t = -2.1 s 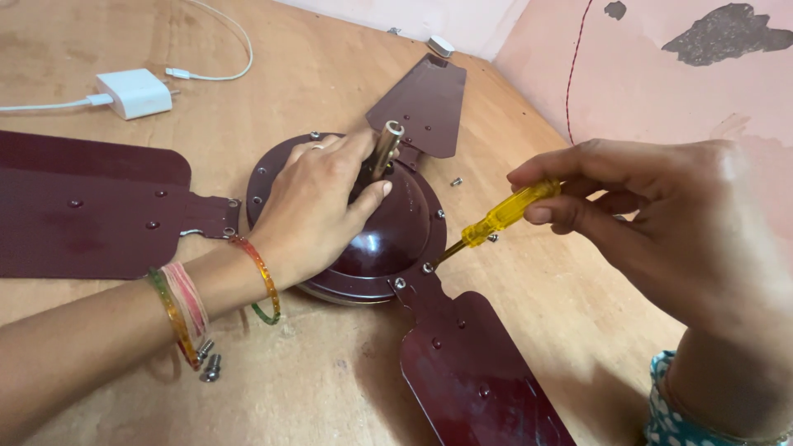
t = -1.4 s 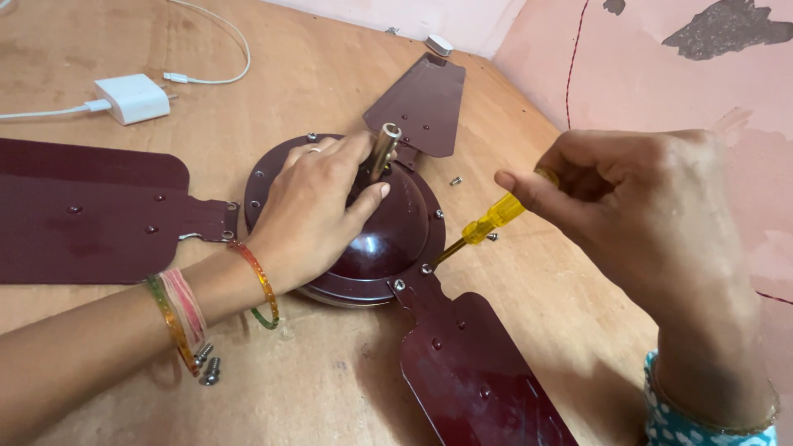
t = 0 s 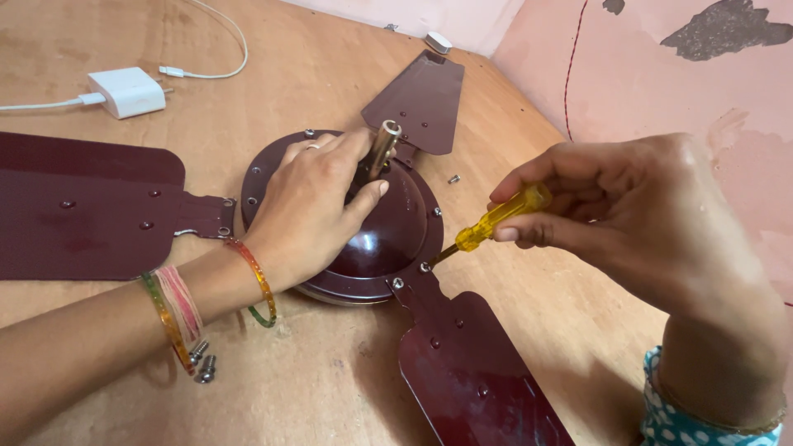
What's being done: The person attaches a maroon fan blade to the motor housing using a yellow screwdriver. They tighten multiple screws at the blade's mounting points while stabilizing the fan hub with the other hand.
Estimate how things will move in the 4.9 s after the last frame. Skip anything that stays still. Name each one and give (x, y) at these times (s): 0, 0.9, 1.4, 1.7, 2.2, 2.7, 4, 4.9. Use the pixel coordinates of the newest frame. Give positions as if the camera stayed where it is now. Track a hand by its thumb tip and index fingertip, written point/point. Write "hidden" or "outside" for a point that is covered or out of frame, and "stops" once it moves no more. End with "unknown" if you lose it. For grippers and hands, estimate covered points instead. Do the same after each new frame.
yellow screwdriver: (496, 219) (498, 178) (508, 154) (485, 175) (481, 178) (483, 166) (470, 141) (465, 141)
small metal screw: (454, 180) (454, 180) (454, 180) (454, 180) (467, 190) (472, 177) (445, 148) (438, 148)
left hand: (382, 183)/(371, 153) (382, 185)/(367, 162) (383, 187)/(370, 162) (375, 185)/(370, 159) (395, 93)/(395, 71) (401, 157)/(365, 90) (394, 155)/(376, 114) (387, 138)/(376, 106)
right hand: (509, 225)/(501, 190) (517, 146)/(515, 143) (486, 168)/(488, 155) (470, 192)/(469, 175) (470, 197)/(466, 181) (471, 184)/(469, 176) (441, 151)/(441, 141) (437, 151)/(436, 142)

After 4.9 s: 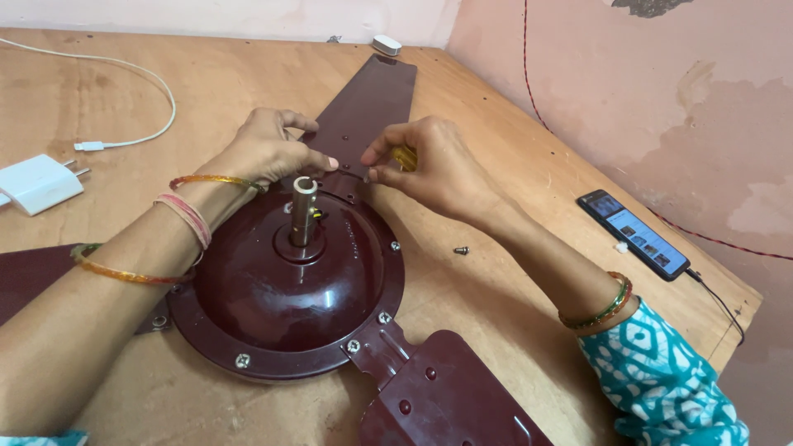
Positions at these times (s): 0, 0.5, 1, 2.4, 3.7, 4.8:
yellow screwdriver: (405, 156) (392, 166) (408, 163) (410, 161) (383, 175) (373, 174)
small metal screw: (367, 178) (357, 187) hidden (385, 184) (348, 195) hidden
left hand: (328, 165)/(313, 131) (328, 165)/(293, 125) (310, 148)/(305, 146) (321, 153)/(307, 151) stops
right hand: (376, 174)/(374, 164) (361, 180)/(356, 169) (389, 183)/(387, 181) (388, 177)/(384, 166) (355, 192)/(350, 179) (332, 194)/(366, 184)

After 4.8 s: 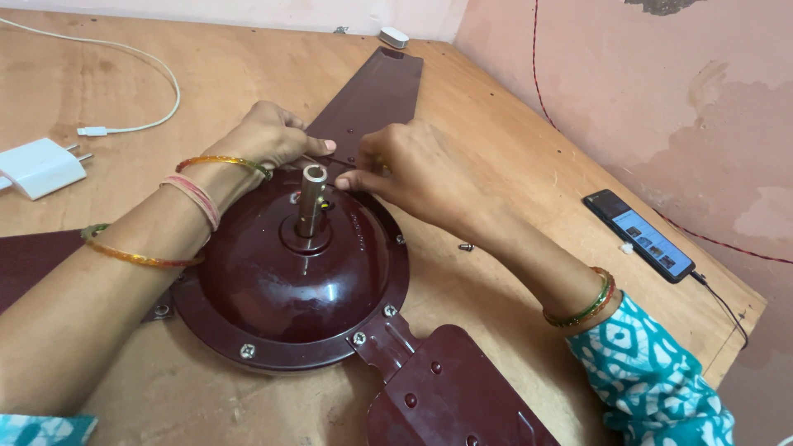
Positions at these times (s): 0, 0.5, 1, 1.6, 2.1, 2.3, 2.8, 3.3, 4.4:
yellow screwdriver: (382, 167) (418, 158) hidden hidden (408, 215) (436, 173) (379, 148) (374, 155) (380, 167)
right hand: (340, 186)/(374, 177) (383, 198)/(394, 180) (422, 220)/(415, 193) (391, 216)/(360, 187) (413, 230)/(403, 224) (420, 200)/(419, 192) (363, 180)/(352, 165) (354, 181)/(349, 169) (359, 184)/(351, 176)

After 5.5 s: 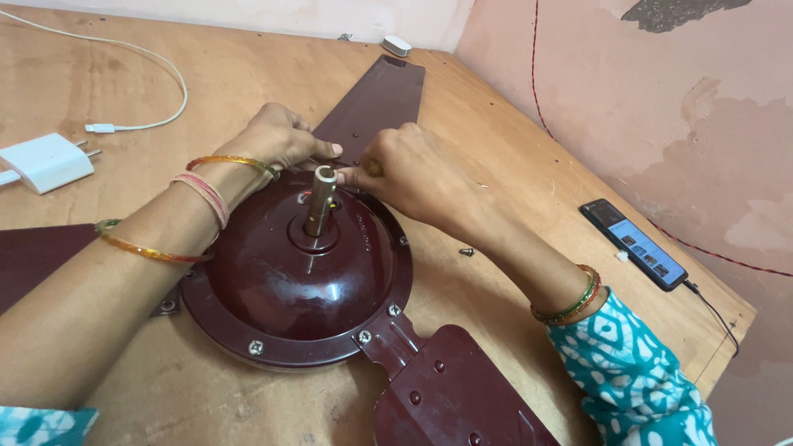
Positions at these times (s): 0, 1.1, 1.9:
yellow screwdriver: (374, 167) (435, 110) (442, 161)
small metal screw: hidden (409, 220) (425, 192)
right hand: (339, 178)/(390, 188) (397, 112)/(416, 131) (428, 196)/(431, 176)

